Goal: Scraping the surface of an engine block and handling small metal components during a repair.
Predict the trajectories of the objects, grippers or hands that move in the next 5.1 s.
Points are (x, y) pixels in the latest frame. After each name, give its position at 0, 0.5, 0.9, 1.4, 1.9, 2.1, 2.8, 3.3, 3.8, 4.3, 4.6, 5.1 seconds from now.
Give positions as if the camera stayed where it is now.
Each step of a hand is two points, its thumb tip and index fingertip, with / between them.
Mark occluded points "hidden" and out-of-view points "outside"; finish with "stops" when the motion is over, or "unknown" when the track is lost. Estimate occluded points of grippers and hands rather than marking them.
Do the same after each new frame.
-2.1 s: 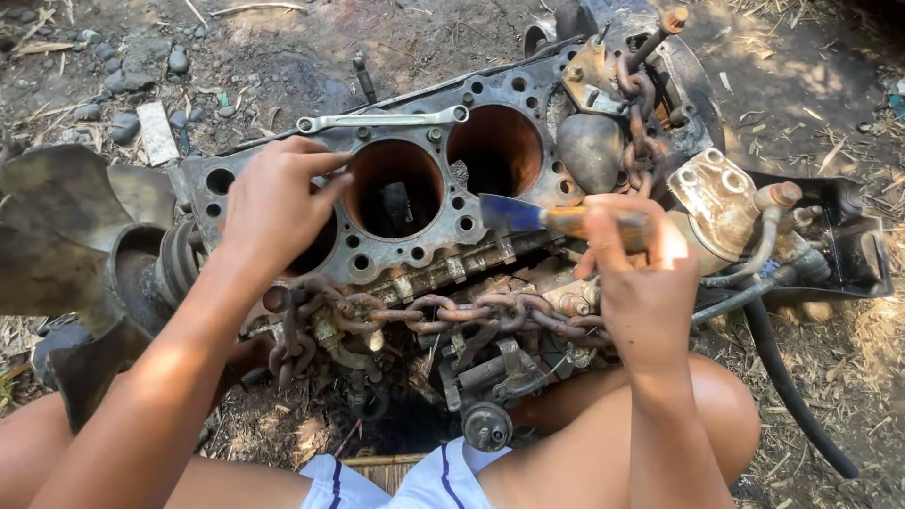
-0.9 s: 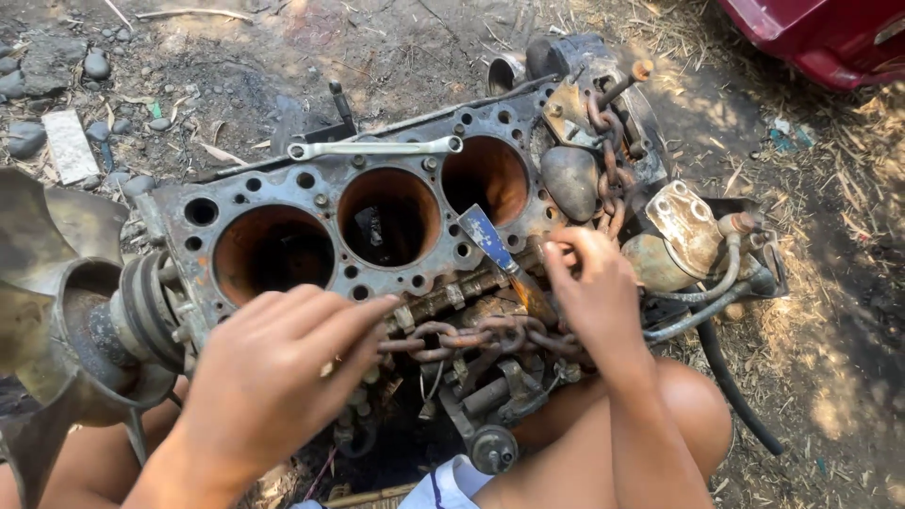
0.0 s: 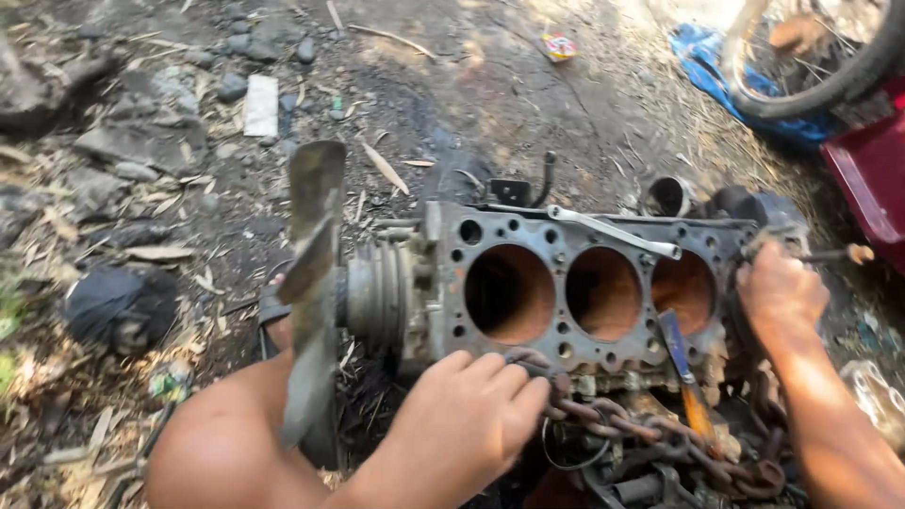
triangular metal plate: hidden hidden hidden (831, 230) (686, 434) (634, 463) (565, 463) (592, 468) (611, 438) (604, 442) (604, 450) (589, 461)
small steel bolt: hidden hidden hidden hidden hidden hidden hidden hidden (635, 473) (602, 488) (598, 496) (592, 508)
left hand: (530, 411)/(532, 395) (525, 389)/(520, 392) (523, 382)/(519, 375) (536, 400)/(547, 370) (615, 452)/(616, 401) (607, 442)/(634, 427) outside/(555, 443) outside/(579, 447) (599, 479)/(599, 422) (594, 478)/(600, 427) outside/(603, 448) (577, 470)/(593, 441)
right hand: (750, 274)/(772, 267) (780, 269)/(789, 268) (763, 256)/(792, 246) (816, 254)/(844, 228) (720, 437)/(679, 396) (663, 463)/(628, 425) (734, 281)/(746, 277) (754, 270)/(755, 270) (649, 477)/(636, 475) (609, 496)/(635, 468) (698, 411)/(699, 399) (758, 248)/(770, 237)

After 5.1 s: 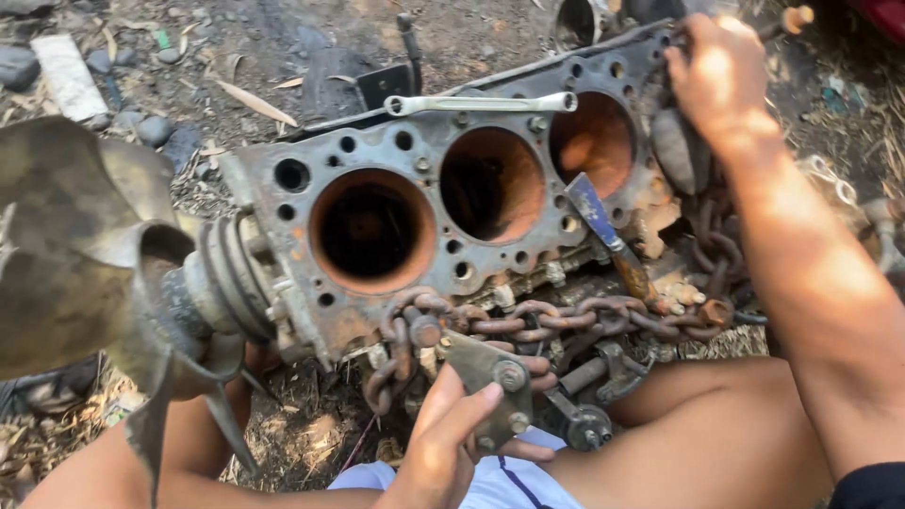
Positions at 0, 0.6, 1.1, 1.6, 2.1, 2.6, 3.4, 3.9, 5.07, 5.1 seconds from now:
triangular metal plate: (491, 385) (508, 374) (515, 416) (510, 394) (511, 389) (511, 396) (460, 414) (438, 325) (282, 238) (286, 240)
small steel bolt: (519, 421) (537, 407) (537, 416) (538, 424) (538, 415) (529, 419) (486, 441) hidden hidden hidden
small steel bolt: hidden (570, 372) (492, 359) (474, 351) (472, 347) (458, 345) (404, 379) hidden (238, 223) (245, 222)
left hand: (492, 390)/(515, 346) (485, 372)/(521, 327) (470, 379)/(542, 366) (457, 367)/(536, 353) (462, 375)/(527, 353) (460, 363)/(525, 350) (406, 407)/(465, 364) (385, 343)/(416, 304) (208, 249)/(314, 223) (208, 248)/(322, 222)
right hand: (676, 52)/(686, 33) (560, 419)/(563, 393) (516, 384)/(502, 369) (551, 406)/(541, 366) (548, 408)/(536, 372) (558, 421)/(550, 381) (591, 404)/(579, 374) (659, 288)/(642, 261) (352, 265)/(322, 232) (350, 263)/(318, 222)

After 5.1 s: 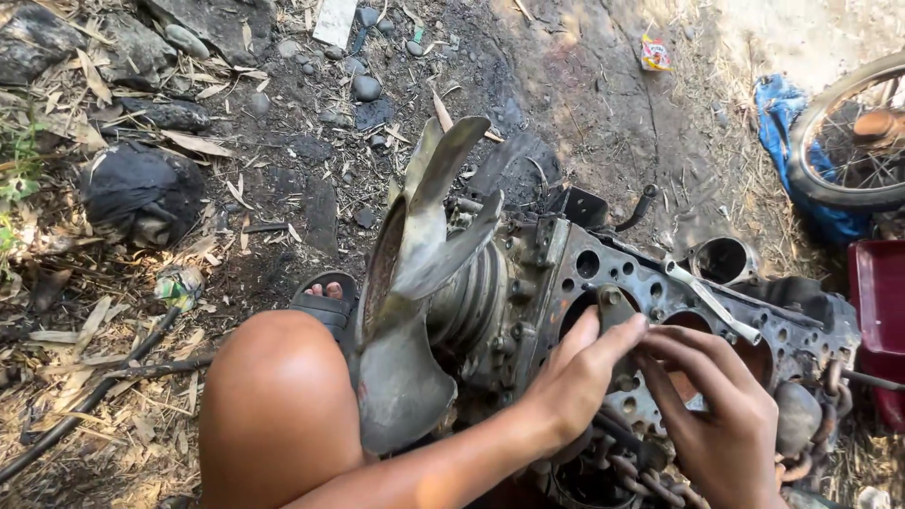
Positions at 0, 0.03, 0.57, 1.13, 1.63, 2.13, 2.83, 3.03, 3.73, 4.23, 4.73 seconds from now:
triangular metal plate: (617, 322) (616, 324) (616, 329) (612, 320) (615, 310) (608, 309) (604, 301) (604, 298) (598, 287) (558, 326) (472, 364)
small steel bolt: hidden hidden (625, 388) (623, 374) (619, 376) hidden hidden hidden (654, 365) (649, 366) (636, 373)
small steel bolt: (609, 297) (610, 298) (602, 295) (595, 285) (605, 281) (590, 277) (579, 270) (579, 268) (575, 250) (525, 282) (440, 330)
left hand: (631, 321)/(640, 327) (631, 320)/(636, 327) (616, 313)/(638, 331) (613, 315)/(619, 318) (618, 312)/(619, 320) (604, 305)/(610, 310) (596, 303)/(604, 310) (595, 303)/(604, 312) (593, 287)/(607, 270) (550, 318)/(558, 296) (479, 372)/(488, 365)
right hand: (644, 371)/(647, 340) (644, 369)/(651, 332) (645, 362)/(658, 335) (638, 354)/(639, 323) (641, 344)/(654, 326) (618, 381)/(629, 354) (606, 397)/(602, 357) (610, 394)/(603, 360) (654, 384)/(668, 353) (640, 390)/(642, 368) (618, 405)/(630, 374)

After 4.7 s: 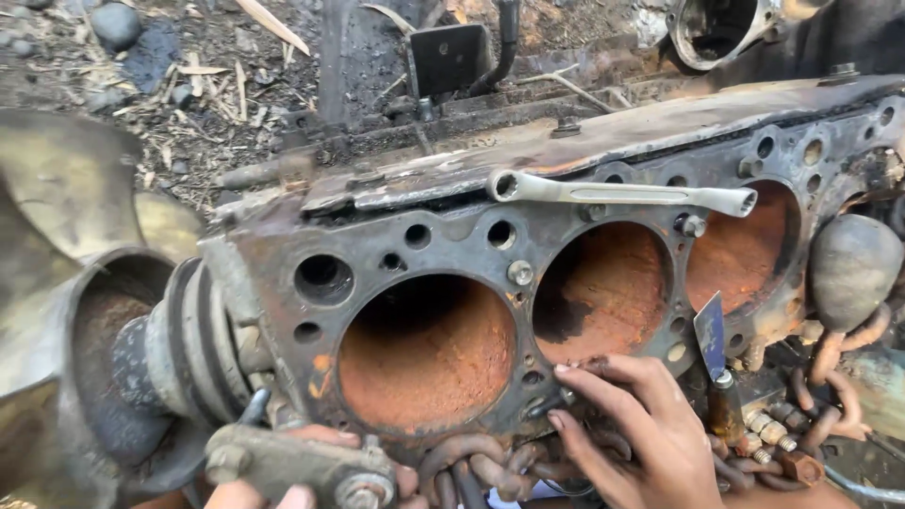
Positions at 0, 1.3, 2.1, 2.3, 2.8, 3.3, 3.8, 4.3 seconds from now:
triangular metal plate: (304, 474) outside outside outside outside outside outside outside
small steel bolt: (546, 404) (551, 426) (548, 439) (537, 449) (555, 479) outside stops
small steel bolt: (226, 461) outside outside outside outside outside outside outside
left hand: (311, 487)/(346, 447) outside outside outside outside outside outside outside
right hand: (561, 420)/(565, 374) (569, 403)/(576, 392) (555, 412)/(564, 394) (554, 415)/(562, 409) (555, 466)/(561, 439) outside outside outside

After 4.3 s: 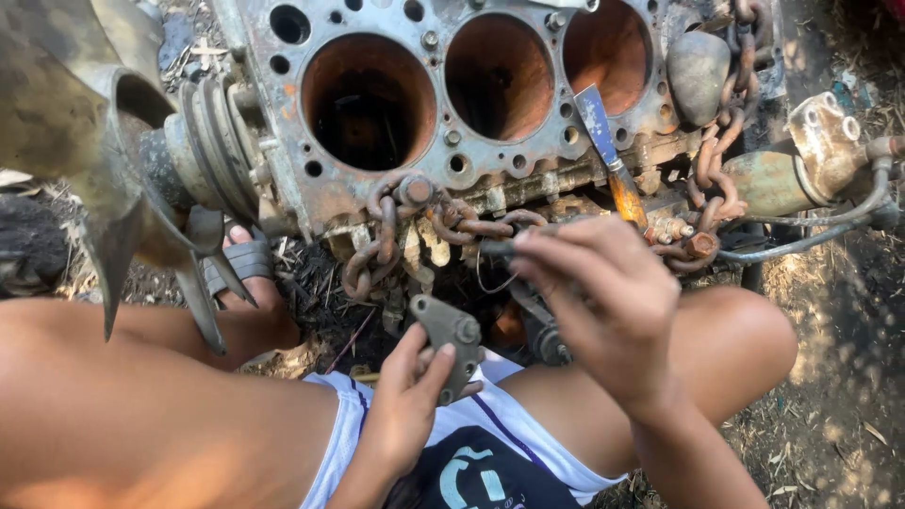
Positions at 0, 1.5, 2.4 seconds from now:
triangular metal plate: (450, 342) (452, 348) (474, 340)
small steel bolt: (498, 247) (538, 145) (540, 159)
left hand: (449, 350)/(461, 325) (450, 354)/(465, 338) (478, 368)/(483, 328)
right hand: (514, 263)/(519, 238) (547, 152)/(552, 135) (544, 287)/(534, 256)

